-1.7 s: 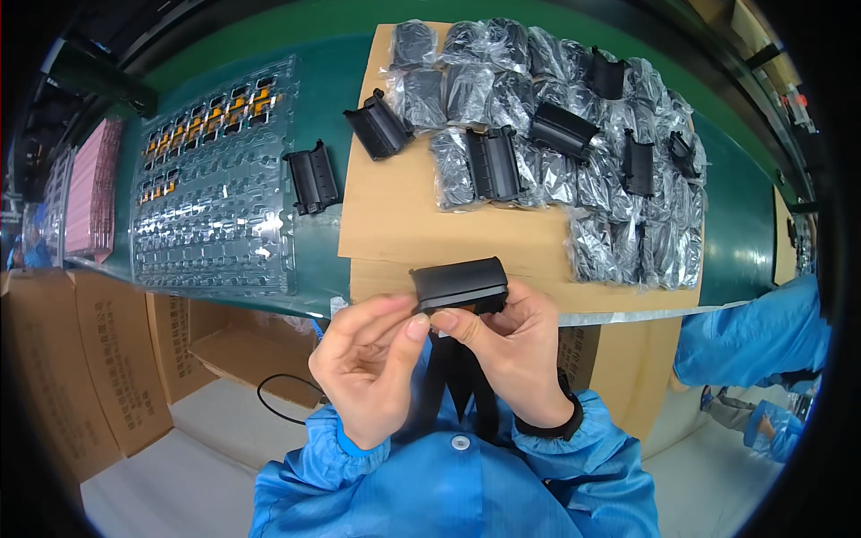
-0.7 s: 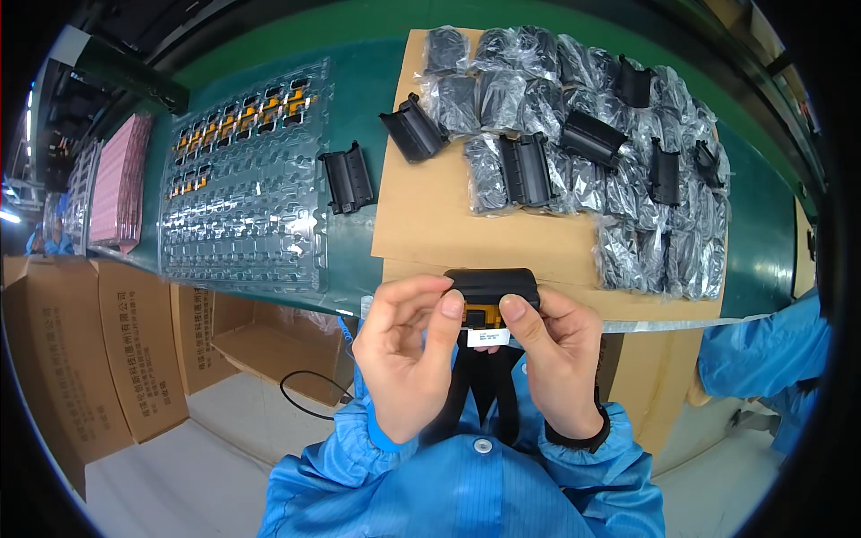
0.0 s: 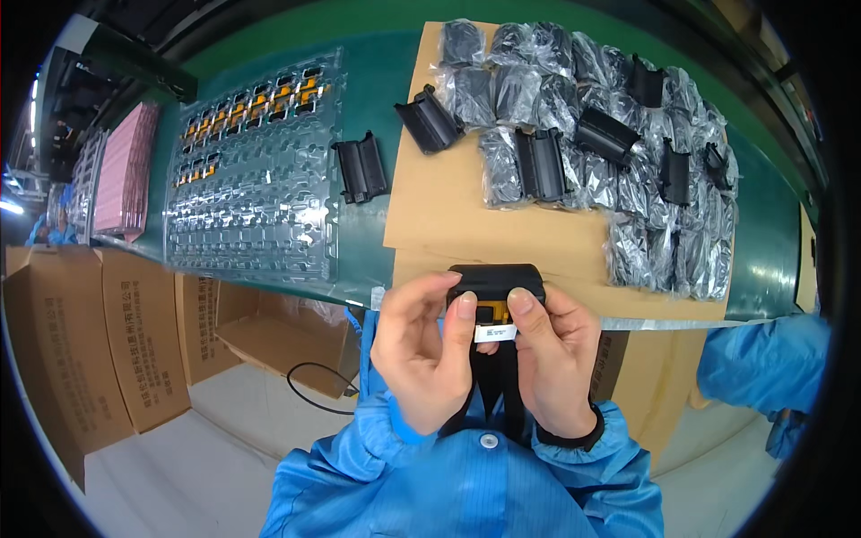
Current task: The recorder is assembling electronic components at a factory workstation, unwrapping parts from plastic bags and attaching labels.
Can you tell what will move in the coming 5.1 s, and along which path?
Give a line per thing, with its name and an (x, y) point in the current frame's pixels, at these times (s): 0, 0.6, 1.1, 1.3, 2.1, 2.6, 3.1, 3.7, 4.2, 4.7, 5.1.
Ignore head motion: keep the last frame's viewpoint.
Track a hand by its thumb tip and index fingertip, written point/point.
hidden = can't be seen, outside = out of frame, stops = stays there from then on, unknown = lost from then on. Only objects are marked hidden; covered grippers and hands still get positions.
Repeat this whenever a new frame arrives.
black plastic housing with orange flex cable: (496, 288) (502, 298) (501, 295) (509, 299) (507, 307) (508, 289) (480, 250) stops
left hand: (461, 302)/(439, 269) (463, 312)/(433, 280) (463, 313)/(435, 277) (465, 316)/(446, 275) (470, 316)/(441, 289) (459, 288)/(449, 258) (453, 271)/(443, 258) (463, 291)/(458, 286) (464, 294)/(470, 287) (286, 328)/(286, 324) (353, 318)/(343, 296)
right hand: (523, 295)/(493, 291) (527, 308)/(499, 302) (527, 302)/(500, 302) (536, 304)/(507, 305) (523, 319)/(506, 323) (530, 285)/(506, 291) (491, 294)/(479, 298) (480, 296)/(475, 297) (477, 295)/(472, 303) (511, 291)/(508, 306) (540, 305)/(542, 302)

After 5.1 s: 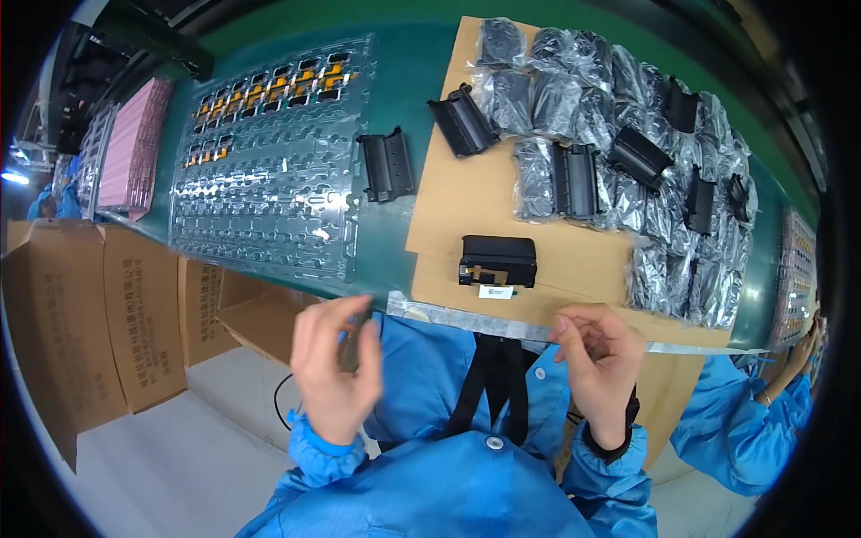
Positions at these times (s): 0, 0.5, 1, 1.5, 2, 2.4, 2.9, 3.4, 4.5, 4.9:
black plastic housing with orange flex cable: (498, 262) (513, 278) (532, 292) (535, 304) (526, 299) (527, 303) (529, 289) (578, 40) (568, 3) (568, 3)
black curved plastic housing: (386, 165) (386, 165) (386, 165) (386, 165) (386, 165) (386, 165) (386, 165) (386, 165) (402, 162) (473, 246)
left hand: (368, 319)/(359, 295) (488, 287)/(489, 260) (501, 325)/(506, 299) (509, 318)/(505, 287) (499, 308)/(489, 269) (513, 306)/(492, 266) (518, 302)/(490, 272) (493, 289)/(471, 235) (233, 163)/(231, 158) (236, 132)/(230, 137)
right hand: (560, 321)/(561, 318) (524, 342)/(517, 326) (545, 337)/(566, 324) (557, 335)/(592, 307) (541, 323)/(541, 311) (546, 313)/(542, 312) (541, 301)/(543, 297) (610, 45)/(601, 57) (441, 177)/(452, 171) (506, 218)/(503, 207)

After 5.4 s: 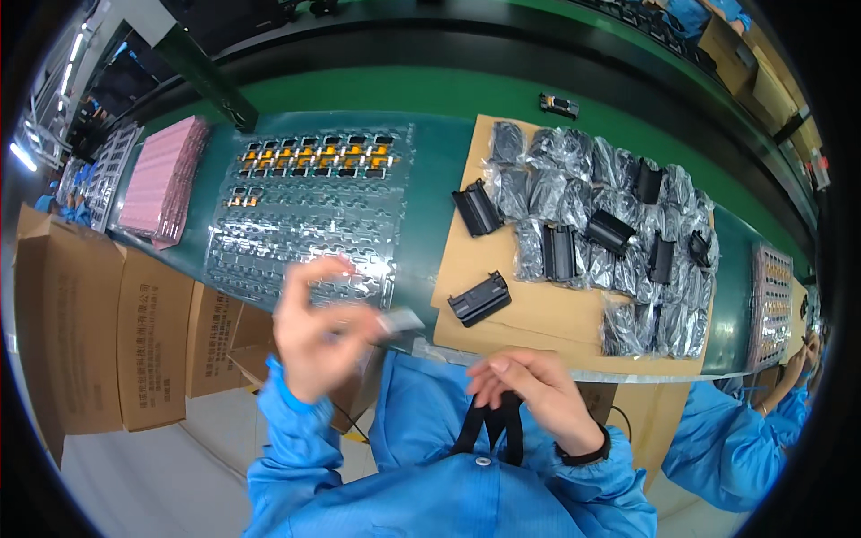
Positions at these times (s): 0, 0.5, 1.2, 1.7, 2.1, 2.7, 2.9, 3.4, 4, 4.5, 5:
black curved plastic housing: (479, 299) (479, 299) (479, 299) (479, 299) (479, 299) (504, 300) (525, 314) (538, 328) (523, 320) (532, 330) (527, 327)
orange flex cable with white label: (397, 323) (508, 395) (495, 394) (499, 392) (513, 381) (535, 373) (533, 362) (536, 365) (522, 345) (532, 350) (523, 350)
left hand: (377, 320)/(370, 316) (481, 413)/(483, 395) (469, 390)/(474, 380) (315, 381)/(308, 382) (453, 322)/(443, 299) (501, 311)/(496, 287) (508, 338)/(514, 308) (516, 359)/(523, 328) (497, 343)/(504, 320) (505, 360)/(512, 330) (496, 337)/(511, 319)
right hand: (491, 370)/(476, 373) (507, 381)/(495, 382) (496, 378)/(488, 371) (504, 376)/(496, 373) (526, 367)/(518, 362) (544, 366)/(540, 353) (536, 359)/(544, 343) (542, 352)/(581, 354) (543, 350)/(574, 329) (521, 356)/(541, 330) (548, 341)/(547, 332)

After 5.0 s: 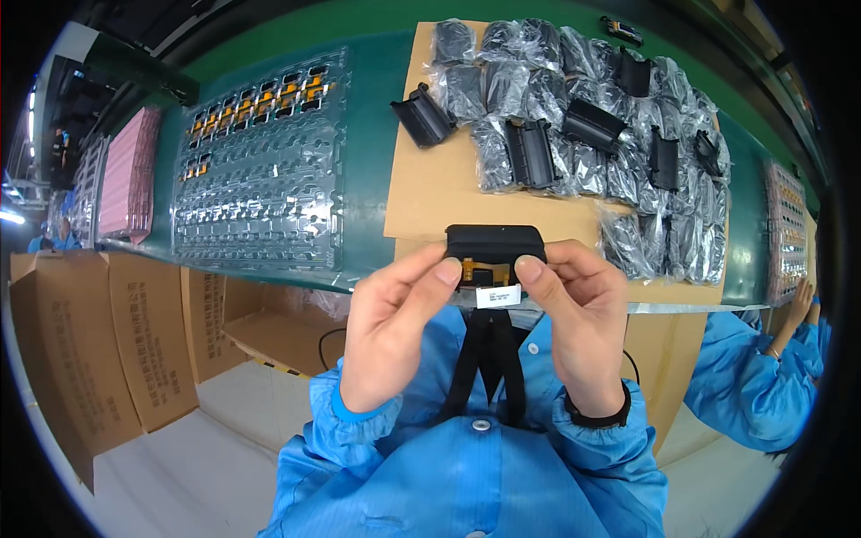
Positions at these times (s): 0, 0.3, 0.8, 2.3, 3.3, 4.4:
black curved plastic housing: (494, 250) (490, 251) (485, 255) (464, 238) (449, 238) (444, 243)
orange flex cable with white label: (490, 281) (487, 285) (483, 287) (467, 265) (450, 262) (446, 262)
left hand: (448, 266)/(471, 242) (450, 259)/(470, 245) (453, 267)/(452, 250) (440, 271)/(440, 268) (426, 278)/(432, 268) (298, 323)/(297, 324)
right hand: (523, 266)/(523, 255) (519, 269)/(518, 266) (521, 266)/(515, 267) (473, 281)/(461, 290) (457, 280)/(446, 291) (456, 291)/(451, 306)

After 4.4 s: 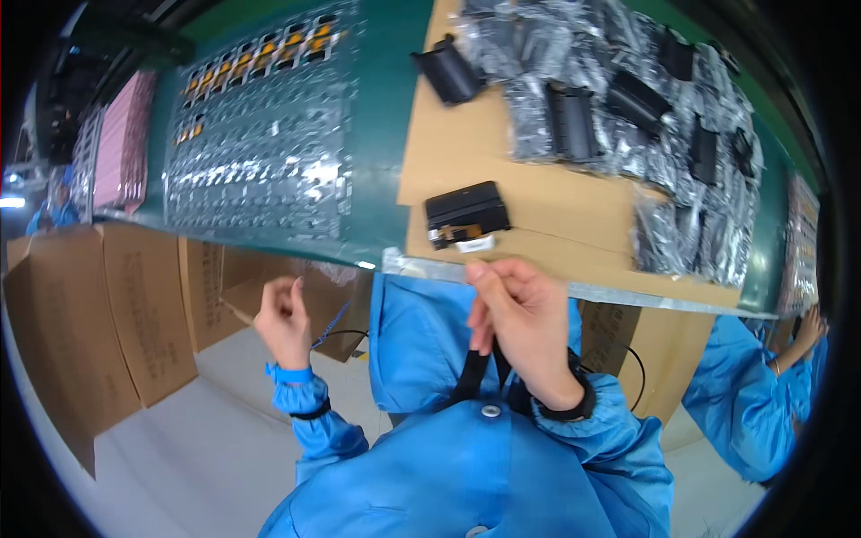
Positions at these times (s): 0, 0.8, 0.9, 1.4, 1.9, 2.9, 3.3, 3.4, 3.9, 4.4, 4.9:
black curved plastic housing: (465, 215) (489, 238) (489, 240) (486, 241) (481, 241) (500, 225) outside outside stops
black curved plastic housing: (448, 70) (448, 70) (448, 70) (448, 70) (448, 70) (448, 70) (448, 70) (448, 70) (444, 59) (473, 187) (467, 180)
orange flex cable with white label: (467, 237) (475, 254) (473, 256) (483, 266) (486, 264) (492, 250) outside outside stops
orange flex cable with white label: (198, 126) (198, 126) (198, 126) (198, 126) (198, 126) (198, 126) (198, 126) (198, 126) (198, 126) (210, 149) (233, 186)
left hand: (300, 293)/(298, 294) (448, 228)/(448, 207) (447, 229)/(450, 210) (455, 253)/(460, 231) (461, 251)/(446, 214) (483, 250)/(441, 200) (434, 246)/(408, 193) (382, 270)/(362, 229) (208, 149)/(206, 143) (211, 114)/(205, 118) (242, 189)/(226, 179)
right hand: (476, 269)/(469, 285) (516, 284)/(499, 267) (514, 283)/(498, 267) (510, 280)/(522, 262) (520, 270)/(524, 256) (517, 244)/(525, 239) outside outside (461, 97)/(466, 82) (497, 157)/(501, 153) (480, 279)/(462, 286)

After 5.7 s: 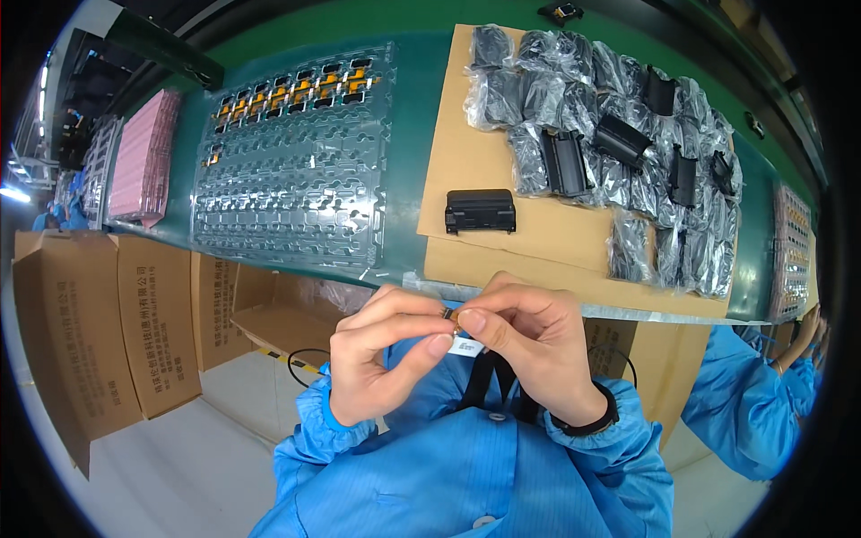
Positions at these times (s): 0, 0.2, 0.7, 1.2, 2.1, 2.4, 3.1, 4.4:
black curved plastic housing: (480, 211) (480, 211) (480, 211) (480, 211) (521, 236) (522, 242) (511, 241) (513, 253)
orange flex cable with white label: (461, 332) (463, 325) (494, 341) (511, 309) (508, 288) (515, 292) (502, 269) (503, 280)
left hand: (447, 341)/(449, 326) (450, 333)/(448, 319) (335, 308)/(330, 296) (407, 261)/(388, 244) (487, 272)/(488, 241) (485, 278)/(487, 246) (482, 276)/(476, 252) (473, 260)/(478, 247)
right hand: (469, 322)/(457, 313) (467, 318)/(459, 305) (489, 324)/(480, 322) (523, 300)/(515, 292) (515, 271)/(506, 268) (519, 277)/(508, 275) (519, 285)/(548, 261) (544, 261)/(520, 264)

